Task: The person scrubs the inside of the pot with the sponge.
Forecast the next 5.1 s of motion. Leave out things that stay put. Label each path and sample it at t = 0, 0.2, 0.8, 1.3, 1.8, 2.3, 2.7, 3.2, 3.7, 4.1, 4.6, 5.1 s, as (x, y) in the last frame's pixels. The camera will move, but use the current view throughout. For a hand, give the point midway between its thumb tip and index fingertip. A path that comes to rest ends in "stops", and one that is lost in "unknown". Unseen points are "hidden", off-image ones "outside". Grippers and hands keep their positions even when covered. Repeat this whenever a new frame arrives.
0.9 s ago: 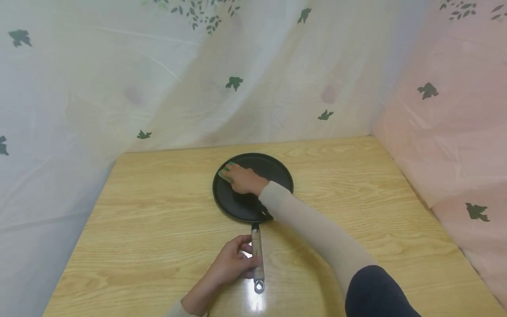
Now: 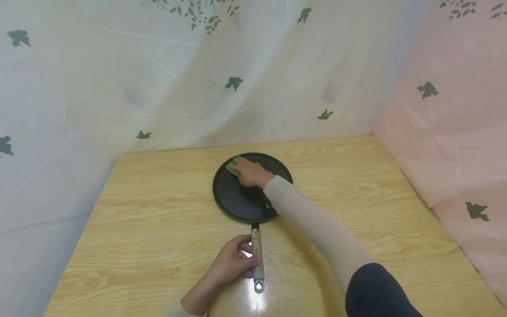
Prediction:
green sponge: (234, 165) (238, 164) (252, 163) (263, 165) (272, 170) (278, 178) (280, 186) (277, 198) (268, 204) (255, 206) (241, 202) (232, 195)
right hand: (235, 169) (238, 168) (252, 167) (263, 169) (272, 174) (277, 181) (280, 192) (278, 205) (268, 213) (254, 215) (240, 211) (232, 203)

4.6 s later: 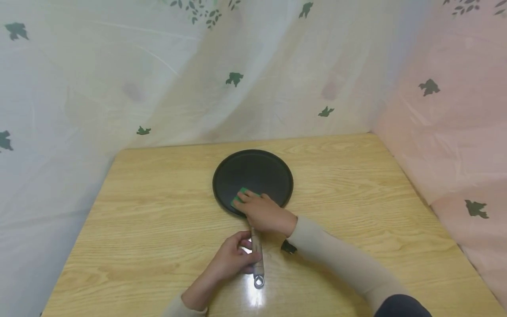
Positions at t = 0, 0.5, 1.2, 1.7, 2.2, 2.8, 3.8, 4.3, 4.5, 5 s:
green sponge: (241, 199) (232, 192) (226, 180) (228, 170) (235, 164) (249, 163) (269, 170) (276, 179) (277, 183) (275, 191)
right hand: (240, 208) (232, 200) (225, 186) (227, 175) (234, 169) (249, 167) (269, 174) (277, 184) (278, 188) (275, 198)

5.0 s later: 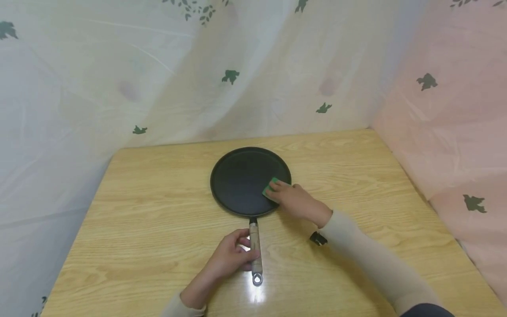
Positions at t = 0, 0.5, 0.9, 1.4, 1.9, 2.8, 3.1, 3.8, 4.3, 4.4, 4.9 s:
green sponge: (273, 189) (263, 196) (252, 196) (241, 192) (236, 189) (231, 178) (233, 174) (247, 169) (259, 171) (261, 173) (269, 182)
right hand: (273, 197) (263, 205) (252, 204) (241, 201) (235, 197) (231, 184) (234, 180) (247, 174) (260, 176) (262, 178) (269, 188)

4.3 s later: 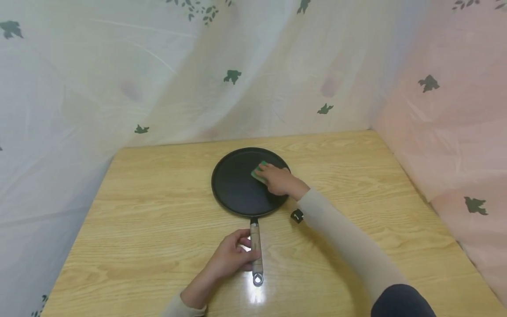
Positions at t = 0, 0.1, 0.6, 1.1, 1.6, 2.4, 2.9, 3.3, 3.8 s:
green sponge: (261, 172) (262, 173) (270, 183) (268, 190) (258, 193) (241, 185) (237, 178) (240, 171) (255, 173)
right hand: (261, 176) (263, 178) (270, 188) (268, 198) (258, 203) (240, 193) (236, 184) (241, 176) (255, 178)

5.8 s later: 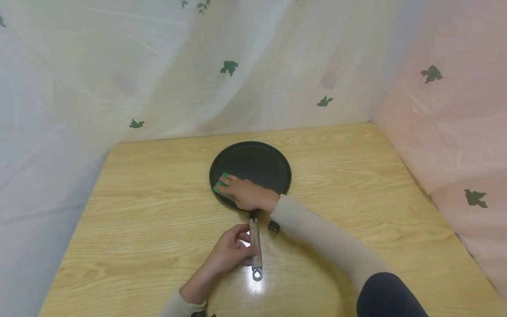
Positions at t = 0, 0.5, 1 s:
green sponge: (223, 184) (221, 175) (221, 167)
right hand: (223, 192) (219, 182) (221, 172)

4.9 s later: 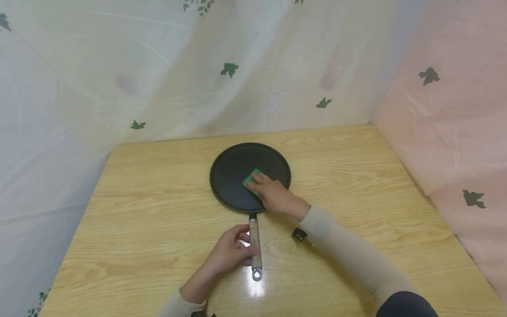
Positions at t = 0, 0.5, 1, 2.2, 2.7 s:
green sponge: (253, 181) (235, 186) (224, 184) (223, 166) (231, 158)
right hand: (253, 188) (234, 196) (222, 193) (220, 172) (229, 162)

